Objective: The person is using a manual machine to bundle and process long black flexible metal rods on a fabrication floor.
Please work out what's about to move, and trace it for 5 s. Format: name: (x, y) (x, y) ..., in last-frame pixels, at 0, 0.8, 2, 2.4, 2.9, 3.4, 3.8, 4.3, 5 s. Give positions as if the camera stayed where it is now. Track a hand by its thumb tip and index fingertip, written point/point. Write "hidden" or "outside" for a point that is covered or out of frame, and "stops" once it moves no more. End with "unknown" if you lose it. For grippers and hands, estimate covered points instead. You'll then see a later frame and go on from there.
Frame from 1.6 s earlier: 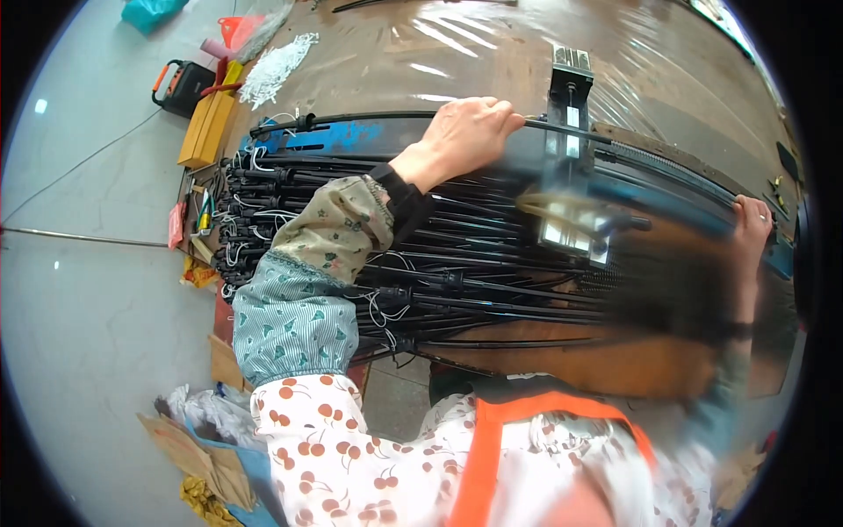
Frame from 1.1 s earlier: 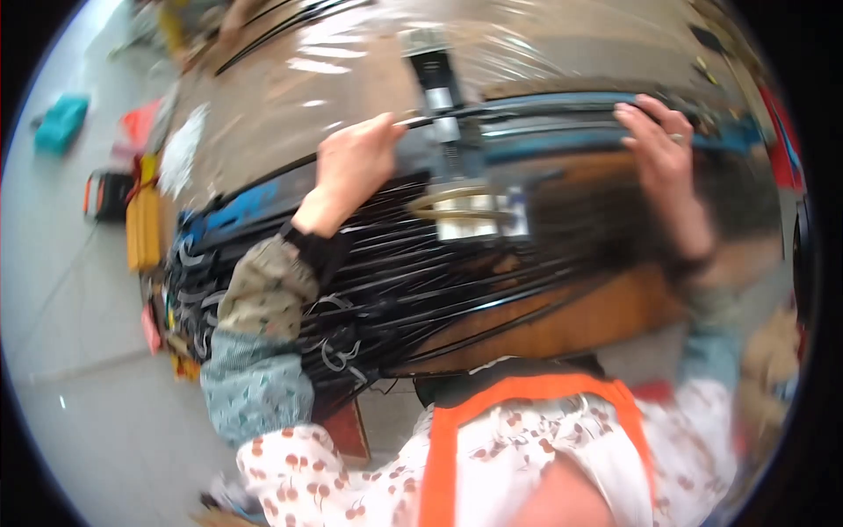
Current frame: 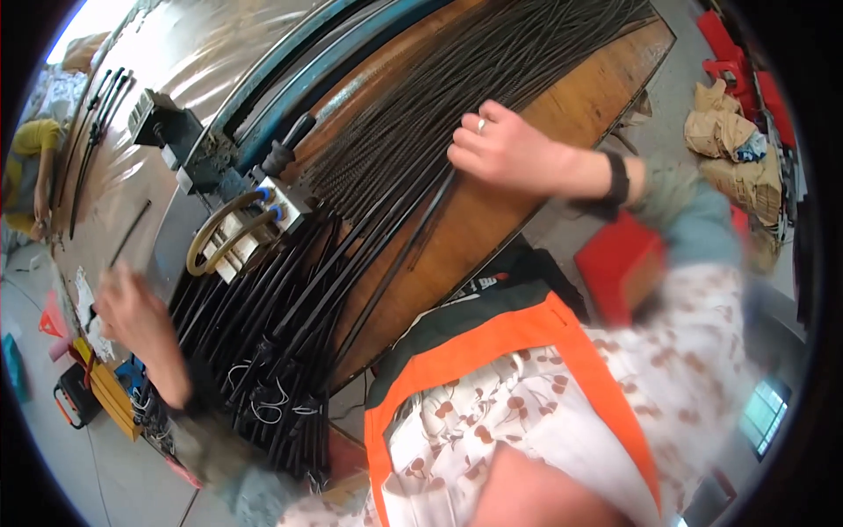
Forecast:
black rod with plastic fittings: (378, 292) (451, 239) (126, 271) (49, 402) (94, 434) (109, 313) (129, 310) (133, 273) (148, 220)
long thin coil spring: hidden (513, 72) (431, 26) (169, 78) (151, 196) (316, 12) (316, 22) hidden hidden
left hand: (130, 289)/(122, 269) (430, 220)/(425, 201) (156, 253)/(149, 214) (60, 366)/(42, 349) (105, 388)/(84, 374) (152, 213)/(146, 221) (171, 206)/(171, 214) (170, 212)/(167, 222) (154, 210)/(151, 211)
right hand: (479, 160)/(471, 156) (500, 127)/(499, 97) (348, 65)/(327, 26) (172, 136)/(178, 130) (170, 194)/(174, 186) outside outside (373, 72)/(355, 53) (357, 138)/(360, 104)

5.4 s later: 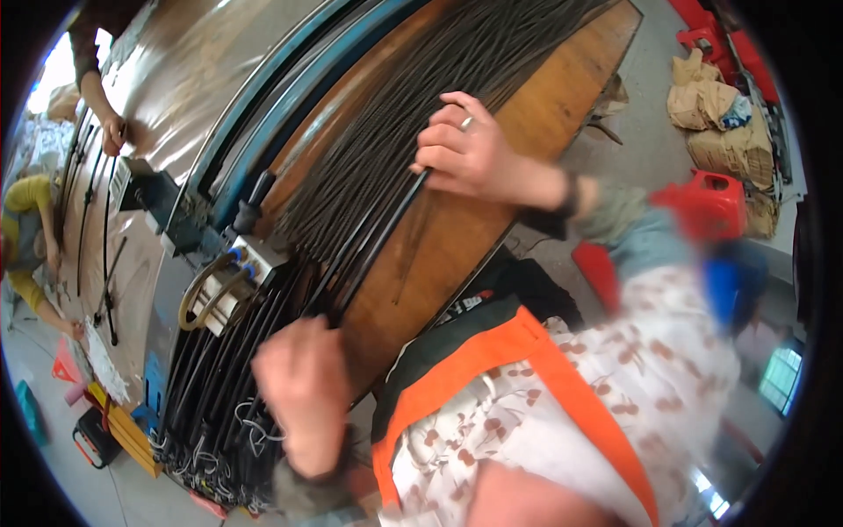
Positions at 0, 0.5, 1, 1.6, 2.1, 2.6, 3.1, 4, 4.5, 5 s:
black rod with plastic fittings: (339, 314) hidden hidden (57, 428) (111, 523) (106, 466) (118, 400) (85, 355) (60, 226) (60, 226)
black rod with plastic fittings: hidden hidden hidden hidden hidden hidden hidden hidden (331, 313) (267, 251)
long thin coil spring: hidden (446, 73) (413, 97) (223, 92) (115, 230) (276, 69) (285, 58) hidden hidden hidden
left hand: (316, 335)/(311, 312) (230, 225)/(235, 185) (191, 304)/(191, 255) (65, 391)/(53, 379) (124, 434)/(115, 429) (145, 320)/(142, 311) (167, 260)/(167, 268) (164, 263)/(166, 273) (182, 346)/(173, 329) (289, 233)/(285, 184)
right hand: (421, 174)/(425, 161) (360, 134)/(354, 47) (305, 205)/(276, 169) (230, 116)/(228, 112) (136, 268)/(137, 258) outside outside (305, 190)/(282, 177) (431, 171)/(418, 166) (416, 86)/(419, 48)

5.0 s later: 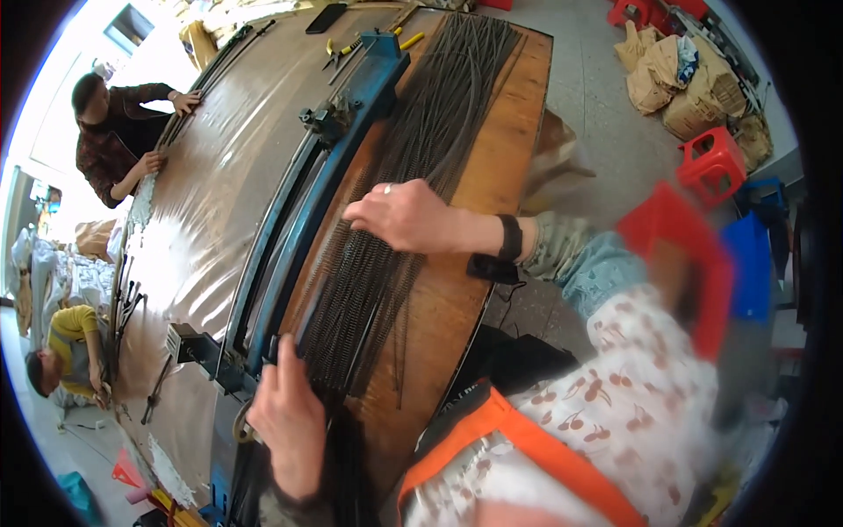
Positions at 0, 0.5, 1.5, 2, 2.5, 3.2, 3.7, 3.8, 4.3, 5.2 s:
black rod with plastic fittings: (283, 382) (236, 415) (157, 494) (196, 504) (210, 448) (220, 416) (222, 414) (221, 414) (220, 410) (173, 394)
long thin coil spring: (375, 204) (357, 251) (182, 338) (197, 387) (263, 233) (268, 224) hidden hidden hidden hidden
left hand: (297, 368)/(284, 337) (246, 412)/(239, 384) (157, 508)/(140, 498) (188, 508)/(170, 496) (206, 444)/(198, 429) (221, 379)/(221, 380) (219, 385)/(219, 390) (219, 383)/(219, 389) (217, 386)/(216, 391) (297, 362)/(281, 329)
right hand: (354, 239)/(345, 209) (310, 327)/(306, 313) (196, 372)/(200, 366) (218, 398)/(218, 390) (299, 142)/(296, 141) (302, 145)/(301, 141) (306, 265)/(289, 262) (310, 282)/(294, 275) (292, 331)/(281, 325) (343, 203)/(343, 187)

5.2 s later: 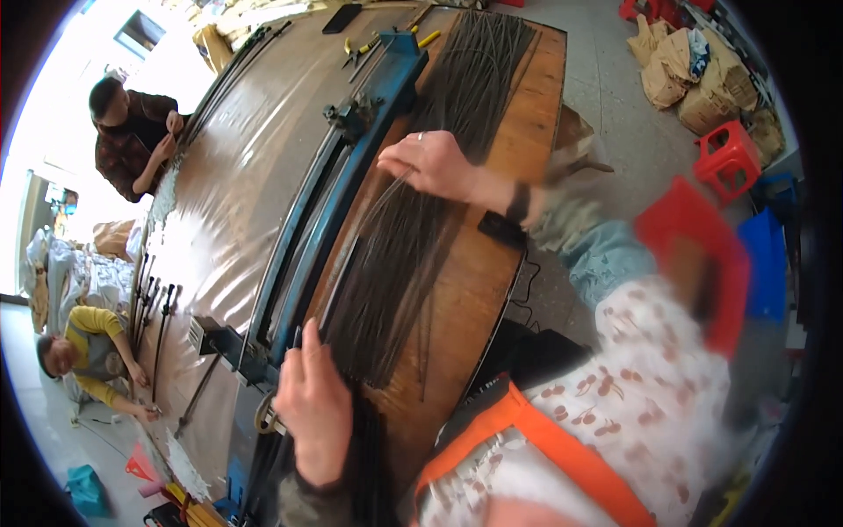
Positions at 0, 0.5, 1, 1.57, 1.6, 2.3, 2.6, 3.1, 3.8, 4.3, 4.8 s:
black rod with plastic fittings: (306, 362) (230, 376) (150, 464) (200, 509) (198, 505) (221, 436) (225, 435) (228, 419) (212, 408) stops
black rod with plastic fittings: hidden hidden hidden hidden hidden hidden hidden hidden hidden (384, 487) (390, 461)
long thin coil spring: (402, 178) (392, 219) (292, 234) (225, 383) (229, 379) (304, 209) (298, 216) hidden hidden hidden hidden
left hand: (322, 351)/(308, 317) (244, 374)/(239, 347) (151, 455)/(141, 448) (204, 501)/(191, 494) (203, 497)/(189, 489) (240, 377)/(239, 384) (241, 373)/(241, 378) (238, 376)/(239, 383) (215, 400)/(210, 397) (392, 460)/(383, 460) (399, 434)/(384, 426)
right hand: (370, 194)/(371, 178) (325, 276)/(300, 254) (292, 250)/(288, 243) (233, 373)/(234, 372) (236, 361)/(237, 363) (334, 134)/(331, 129) (334, 133)/(331, 128) (344, 261)/(323, 258) (401, 330)/(389, 324) (414, 362)/(399, 362) (402, 373)/(395, 368)

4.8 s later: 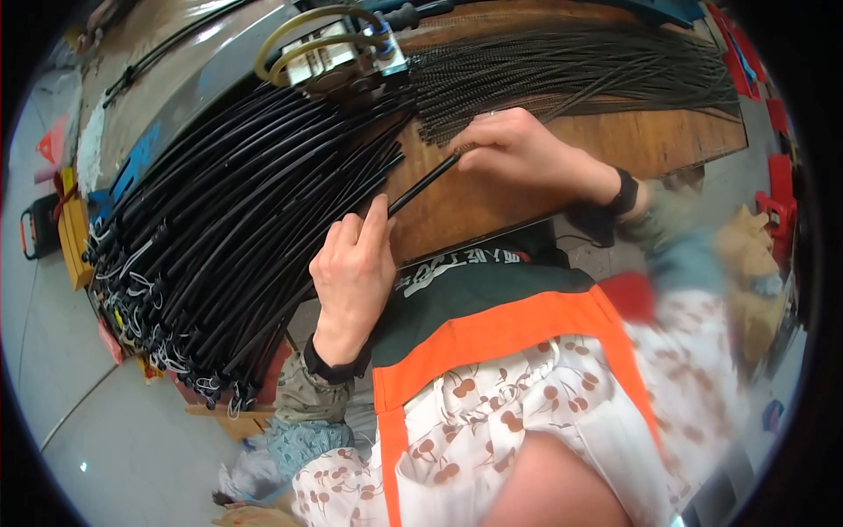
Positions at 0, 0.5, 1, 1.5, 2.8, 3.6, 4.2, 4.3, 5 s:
black rod with plastic fittings: (349, 246) (357, 245) (333, 260) (330, 249) (356, 226) outside outside (374, 4) (270, 207)
black rod with plastic fittings: hidden hidden hidden hidden (353, 221) outside outside (375, 14) (276, 215)
long thin coil spring: (566, 105) (581, 106) (558, 101) (562, 93) (577, 111) (630, 27) (609, 61) (615, 55) (552, 106)
long thin coil spring: hidden hidden hidden hidden hidden (626, 36) (604, 77) (611, 71) (557, 114)
left hand: (385, 222)/(382, 198) (394, 224)/(393, 198) (419, 205)/(413, 188) (317, 164)/(320, 149) (416, 194)/(415, 175) (463, 1)/outside (450, 5)/outside (419, 14)/(417, 4) (339, 175)/(321, 180)
right hand: (465, 159)/(455, 148) (476, 147)/(471, 139) (471, 160)/(466, 158) (456, 129)/(456, 121) (475, 166)/(461, 141) (590, 29)/outside (575, 61)/(570, 15) (596, 72)/(573, 25) (434, 135)/(438, 117)

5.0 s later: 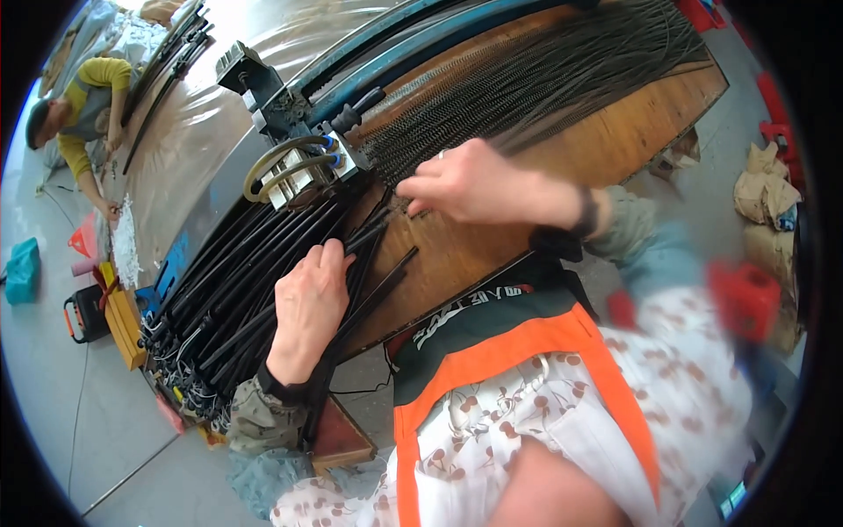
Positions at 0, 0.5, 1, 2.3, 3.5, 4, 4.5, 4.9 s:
black rod with plastic fittings: (303, 298) (296, 274) (295, 268) (127, 300) (191, 196) (209, 174) (220, 164) (173, 178)
long thin coil spring: (520, 148) (486, 138) (488, 135) (233, 129) (414, 13) hidden hidden hidden
left hand: (348, 255)/(334, 263) (320, 250)/(312, 227) (295, 272)/(297, 231) (132, 286)/(117, 262) (260, 123)/(257, 131) (255, 130)/(248, 141) (248, 132)/(243, 135) (231, 200)/(226, 194)
right hand: (418, 203)/(417, 186) (401, 197)/(396, 179) (394, 198)/(400, 186) (248, 133)/(256, 124) outside (443, 88)/(427, 63) (419, 87)/(418, 80) (522, 52)/(510, 40)

